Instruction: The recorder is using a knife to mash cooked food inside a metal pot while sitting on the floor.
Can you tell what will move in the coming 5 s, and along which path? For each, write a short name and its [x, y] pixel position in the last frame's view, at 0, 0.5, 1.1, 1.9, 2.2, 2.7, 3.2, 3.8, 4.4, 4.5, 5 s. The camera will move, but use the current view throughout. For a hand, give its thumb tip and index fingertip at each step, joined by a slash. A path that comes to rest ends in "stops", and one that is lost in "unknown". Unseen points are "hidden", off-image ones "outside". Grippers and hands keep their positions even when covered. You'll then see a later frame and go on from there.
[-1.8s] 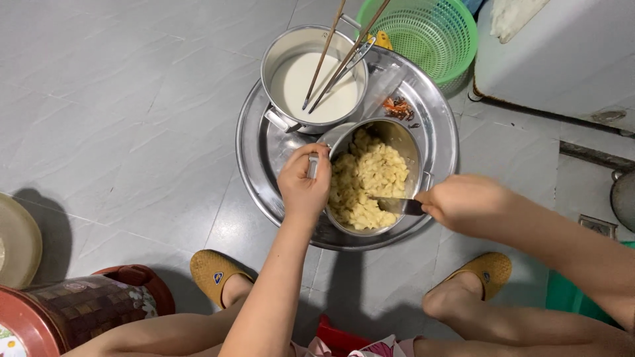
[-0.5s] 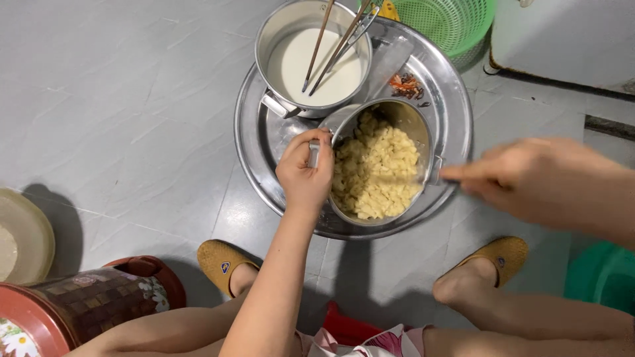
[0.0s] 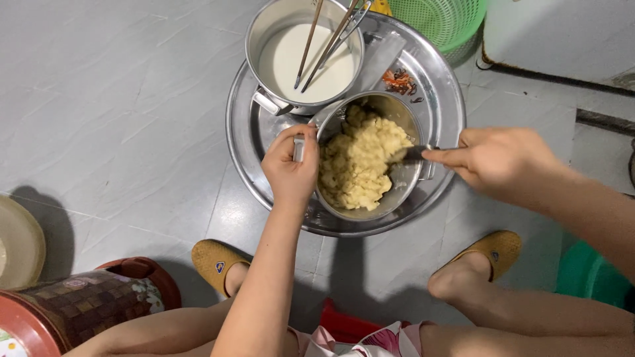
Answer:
kitchen knife with black handle: [415, 153] [398, 116] [392, 152] [406, 143] [399, 142] [406, 145] [407, 141] [406, 138] [412, 160] [411, 160] [411, 172]
right hand: [449, 173]/[422, 159] [449, 138]/[435, 117] [429, 164]/[418, 158] [453, 165]/[427, 142] [458, 167]/[431, 144] [462, 166]/[425, 146] [468, 164]/[437, 141] [476, 162]/[433, 135] [448, 174]/[437, 162] [462, 177]/[436, 159] [465, 182]/[434, 167]

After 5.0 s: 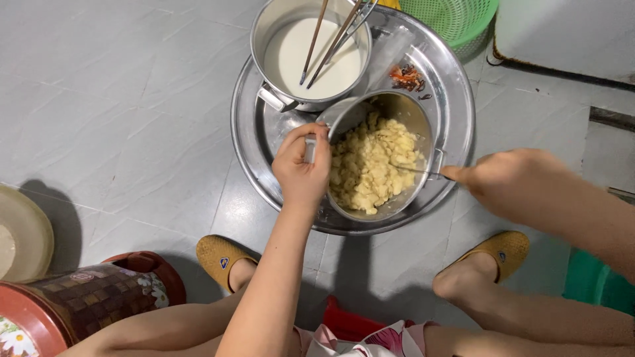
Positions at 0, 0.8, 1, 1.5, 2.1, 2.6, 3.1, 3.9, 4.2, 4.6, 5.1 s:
kitchen knife with black handle: [419, 171] [423, 182] [425, 188] [419, 185] [419, 184] [421, 157] [433, 135] [402, 171] [401, 199] [399, 202] [376, 198]
right hand: [475, 182]/[443, 167] [468, 194]/[441, 178] [472, 202]/[451, 179] [474, 201]/[445, 182] [468, 199]/[440, 180] [456, 170]/[427, 161] [477, 159]/[471, 146] [435, 193]/[424, 165] [444, 206]/[432, 197] [437, 211]/[424, 194] [423, 212]/[408, 192]

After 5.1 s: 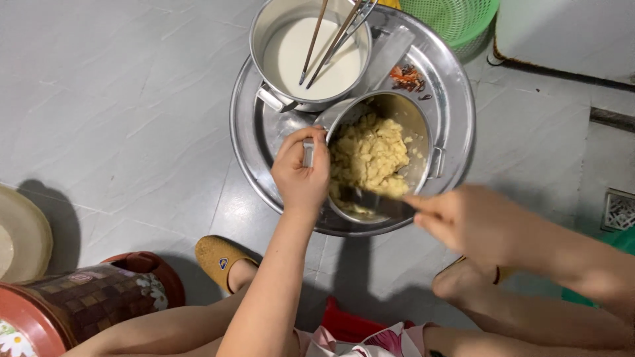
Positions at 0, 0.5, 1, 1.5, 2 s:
kitchen knife with black handle: [377, 201] [382, 191] [400, 193] [400, 208] [400, 158]
right hand: [425, 216]/[410, 195] [426, 218]/[411, 197] [444, 209]/[428, 192] [446, 216]/[430, 200] [448, 197]/[430, 178]

